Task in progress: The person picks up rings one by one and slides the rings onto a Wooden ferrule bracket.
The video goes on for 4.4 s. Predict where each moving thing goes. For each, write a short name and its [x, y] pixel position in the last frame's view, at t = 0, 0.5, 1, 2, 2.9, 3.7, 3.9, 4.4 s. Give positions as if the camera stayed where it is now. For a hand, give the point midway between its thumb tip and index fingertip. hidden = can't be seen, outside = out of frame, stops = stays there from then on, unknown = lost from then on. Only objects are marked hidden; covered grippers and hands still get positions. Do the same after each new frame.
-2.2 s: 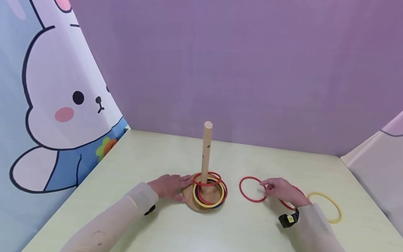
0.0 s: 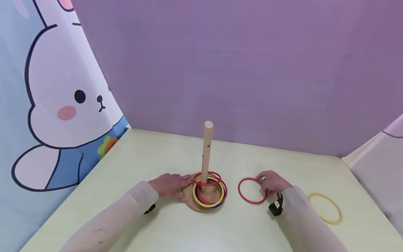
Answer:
red plastic ring: [253, 191] [256, 194] [255, 191] [256, 169] [255, 137] [243, 122] [237, 124] [223, 124]
right hand: [258, 188] [261, 186] [258, 181] [261, 158] [265, 128] [256, 115] [250, 116] [236, 117]

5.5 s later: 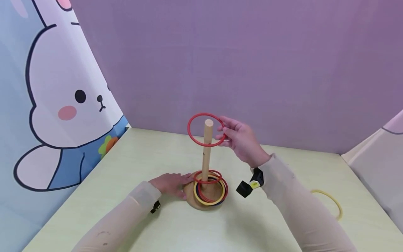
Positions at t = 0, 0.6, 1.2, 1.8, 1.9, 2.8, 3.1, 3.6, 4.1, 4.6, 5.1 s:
red plastic ring: [207, 130] [205, 138] [206, 148] [204, 159] [204, 160] [208, 170] [209, 173] [209, 178] [210, 180] [210, 183] [211, 184]
right hand: [219, 122] [218, 130] [216, 140] [214, 152] [215, 153] [218, 163] [219, 166] [219, 171] [220, 173] [220, 178] [222, 180]

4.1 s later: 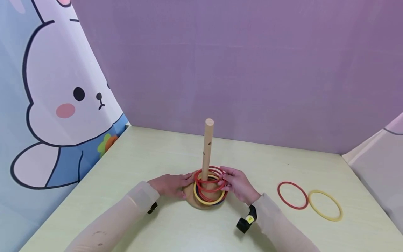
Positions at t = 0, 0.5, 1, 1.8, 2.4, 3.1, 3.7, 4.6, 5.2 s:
red plastic ring: [293, 195] [293, 195] [293, 195] [293, 195] [293, 195] [293, 196] [293, 195] [291, 198] [279, 192]
right hand: [220, 172] [220, 177] [222, 179] [244, 186] [274, 190] [286, 188] [283, 186] stops

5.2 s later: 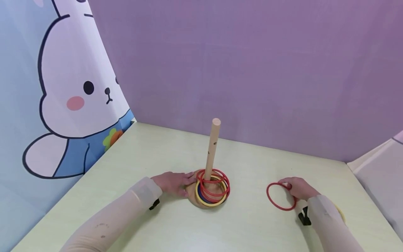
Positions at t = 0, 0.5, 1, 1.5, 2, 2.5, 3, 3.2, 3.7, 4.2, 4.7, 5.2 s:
red plastic ring: [281, 196] [276, 195] [267, 189] [261, 177] [259, 169] [264, 154] [267, 134] [267, 128] [263, 121] [257, 119] [239, 121] [228, 121]
right hand: [285, 189] [282, 190] [274, 184] [268, 174] [267, 166] [271, 151] [276, 132] [278, 126] [275, 122] [267, 120] [252, 121] [242, 120]

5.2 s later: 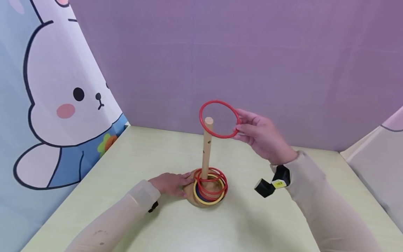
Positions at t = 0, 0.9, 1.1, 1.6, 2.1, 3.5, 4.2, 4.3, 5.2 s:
red plastic ring: [220, 119] [211, 127] [210, 129] [209, 134] [210, 137] [208, 159] [208, 164] [208, 165] [210, 177]
right hand: [234, 117] [224, 124] [224, 125] [223, 130] [223, 133] [221, 154] [220, 159] [220, 160] [221, 172]

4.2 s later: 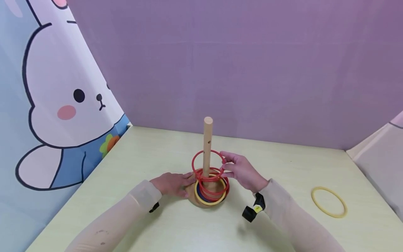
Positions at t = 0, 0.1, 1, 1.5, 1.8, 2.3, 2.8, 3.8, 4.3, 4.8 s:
red plastic ring: [208, 165] [209, 166] [211, 177] [211, 180] [214, 182] stops
yellow plastic ring: [329, 202] [329, 202] [329, 202] [329, 202] [329, 202] [329, 202] [329, 202] [329, 205] [329, 205] [321, 207]
right hand: [220, 160] [220, 161] [221, 173] [223, 176] [224, 178] [236, 180] [268, 193] [315, 207] [316, 206] [305, 207]

